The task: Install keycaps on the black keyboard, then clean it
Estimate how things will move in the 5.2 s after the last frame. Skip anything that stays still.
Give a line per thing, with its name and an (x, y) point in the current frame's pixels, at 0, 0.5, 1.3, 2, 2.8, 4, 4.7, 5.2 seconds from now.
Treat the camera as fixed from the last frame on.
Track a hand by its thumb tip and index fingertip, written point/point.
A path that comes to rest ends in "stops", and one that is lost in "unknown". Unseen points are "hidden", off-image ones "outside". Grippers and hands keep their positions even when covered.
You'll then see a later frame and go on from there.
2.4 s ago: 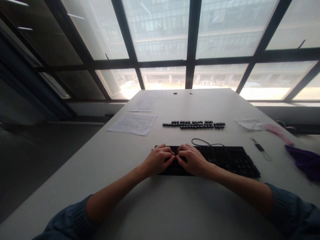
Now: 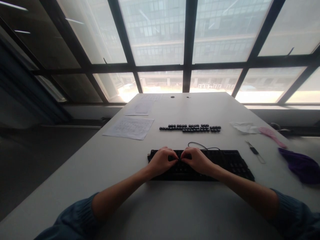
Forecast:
black keycap: (183, 131) (183, 131) (183, 131) (183, 131) (183, 135) (187, 159) (187, 161) (188, 157)
black keycap: (186, 131) (186, 131) (186, 131) (186, 131) (188, 135) (190, 158) (191, 161) (191, 158)
left hand: (177, 161)/(179, 161) (176, 160)/(179, 162) (179, 161)/(177, 165) (181, 132)/(182, 133) (183, 135)/(183, 135) (186, 159)/(186, 163) (188, 161)/(184, 165) (187, 156)/(186, 158)
right hand: (184, 159)/(181, 160) (183, 159)/(180, 162) (185, 163)/(182, 164) (189, 131)/(187, 132) (188, 135)/(188, 136) (191, 160)/(190, 162) (191, 161)/(192, 165) (191, 159)/(192, 161)

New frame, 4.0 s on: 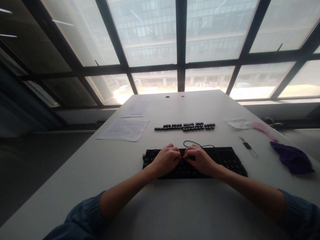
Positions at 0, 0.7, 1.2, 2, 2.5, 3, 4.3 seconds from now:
black keycap: (184, 130) (184, 130) (184, 130) (184, 129) (187, 147) (189, 157) (190, 159)
black keycap: (187, 130) (187, 130) (187, 130) (187, 129) (192, 147) (193, 156) (193, 159)
left hand: (181, 158)/(181, 162) (183, 161)/(180, 165) (182, 155)/(181, 157) (185, 129)/(185, 131) (187, 148)/(187, 148) (189, 158)/(190, 158) (190, 160)/(190, 163)
right hand: (186, 159)/(185, 161) (186, 160)/(187, 163) (186, 158)/(187, 160) (187, 129)/(187, 133) (193, 148)/(192, 149) (194, 158)/(193, 158) (194, 159)/(196, 163)

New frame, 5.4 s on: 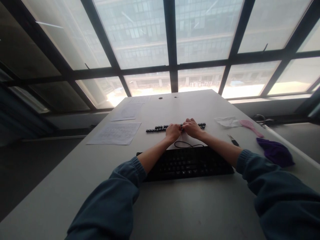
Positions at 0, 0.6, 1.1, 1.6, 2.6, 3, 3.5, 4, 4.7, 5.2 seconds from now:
black keycap: (181, 129) (186, 155) (187, 157) (187, 157) (187, 157) hidden hidden hidden hidden hidden
black keycap: (184, 128) (190, 152) (191, 157) (191, 156) (191, 157) hidden hidden hidden hidden hidden
black keycap: (188, 129) (188, 129) (188, 129) (188, 129) (188, 129) (188, 129) (188, 129) (189, 127) (196, 151) (197, 155)
black keycap: (191, 129) (191, 129) (191, 129) (191, 129) (191, 129) (191, 129) (191, 129) (192, 127) (200, 147) (202, 154)
left hand: (181, 131)/(181, 131) (185, 156)/(187, 155) (186, 159)/(188, 159) (187, 158)/(189, 160) (187, 158)/(188, 161) (180, 130)/(182, 130) (189, 128)/(189, 128) (189, 128)/(188, 131) (195, 153)/(197, 153) (196, 156)/(199, 157)
right hand: (184, 129)/(184, 131) (192, 152)/(190, 153) (193, 157)/(191, 158) (193, 157)/(192, 159) (192, 159)/(194, 162) (198, 144)/(197, 147) (195, 129)/(193, 129) (190, 127)/(191, 130) (201, 148)/(200, 148) (204, 155)/(202, 155)

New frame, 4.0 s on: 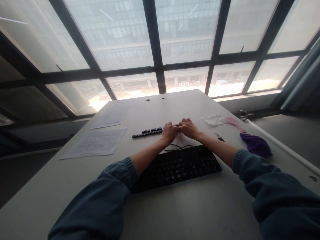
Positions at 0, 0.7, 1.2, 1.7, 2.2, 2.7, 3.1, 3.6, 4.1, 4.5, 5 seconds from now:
black keycap: (178, 129) (185, 154) (187, 158) (187, 159) (188, 159) (188, 160) hidden hidden hidden hidden hidden
black keycap: (181, 129) (189, 149) (191, 157) (191, 157) (191, 157) (191, 158) hidden hidden hidden hidden hidden
black keycap: hidden (182, 130) (182, 130) (182, 130) (182, 130) (182, 130) (182, 130) (182, 130) (183, 129) (194, 150) (196, 157)
black keycap: hidden (186, 129) (186, 129) (186, 129) (186, 129) (186, 129) (186, 129) (186, 129) (186, 128) (198, 143) (200, 155)
left hand: (177, 130)/(177, 133) (184, 156)/(186, 156) (186, 159)/(189, 160) (187, 159)/(189, 161) (189, 161)/(188, 164) (189, 161)/(188, 166) (184, 150)/(186, 151) (183, 130)/(183, 130) (183, 131)/(184, 132) (194, 150)/(193, 149) (196, 157)/(196, 156)
right hand: (179, 129)/(180, 132) (190, 150)/(189, 150) (194, 157)/(191, 158) (193, 159)/(191, 160) (193, 160)/(193, 161) (194, 160)/(194, 161) (194, 148)/(192, 149) (187, 129)/(186, 129) (186, 129)/(186, 131) (198, 143)/(197, 143) (200, 155)/(198, 155)

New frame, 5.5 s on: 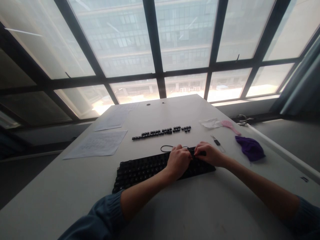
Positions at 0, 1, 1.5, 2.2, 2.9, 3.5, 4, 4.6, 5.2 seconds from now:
black keycap: (186, 131) (186, 131) (186, 131) (186, 131) (186, 131) (187, 131) (199, 151) (200, 155) (200, 154)
black keycap: (189, 130) (189, 130) (189, 130) (189, 130) (189, 130) (190, 130) (202, 149) (204, 153) (203, 153)
left hand: (192, 158)/(192, 160) (189, 156)/(190, 156) (192, 158)/(191, 160) (194, 159)/(192, 163) (185, 130)/(185, 130) (187, 132)/(188, 132) (199, 152)/(199, 152) (198, 155)/(200, 157) (199, 155)/(199, 159)
right hand: (197, 156)/(196, 158) (197, 157)/(196, 159) (197, 157)/(196, 159) (196, 158)/(199, 161) (192, 130)/(190, 129) (190, 131)/(189, 132) (203, 150)/(202, 150) (204, 154)/(202, 156) (203, 155)/(202, 155)

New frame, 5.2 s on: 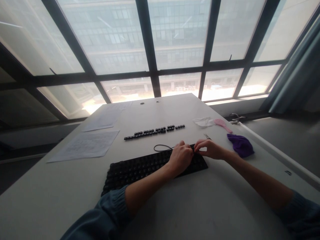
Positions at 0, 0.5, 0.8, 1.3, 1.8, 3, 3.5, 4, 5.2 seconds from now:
black keycap: (126, 139) (126, 139) (126, 139) (126, 139) hidden (118, 144) (112, 173) (112, 172) (115, 172)
black keycap: (130, 138) (130, 138) (130, 138) (130, 138) hidden (123, 143) (114, 171) stops
left hand: (193, 154)/(193, 158) (194, 155)/(194, 157) (195, 156)/(194, 157) (195, 157)/(194, 158) (130, 137)/(132, 133) (116, 145)/(116, 144) (111, 174)/(113, 172) (111, 174)/(113, 172) (108, 176)/(116, 176)
right hand: (197, 153)/(196, 154) (198, 154)/(197, 155) (197, 154)/(197, 156) (196, 152)/(199, 156) (173, 143)/(173, 146) (124, 143)/(124, 144) (118, 170)/(116, 172) (117, 172)/(116, 173) (117, 175)/(119, 177)

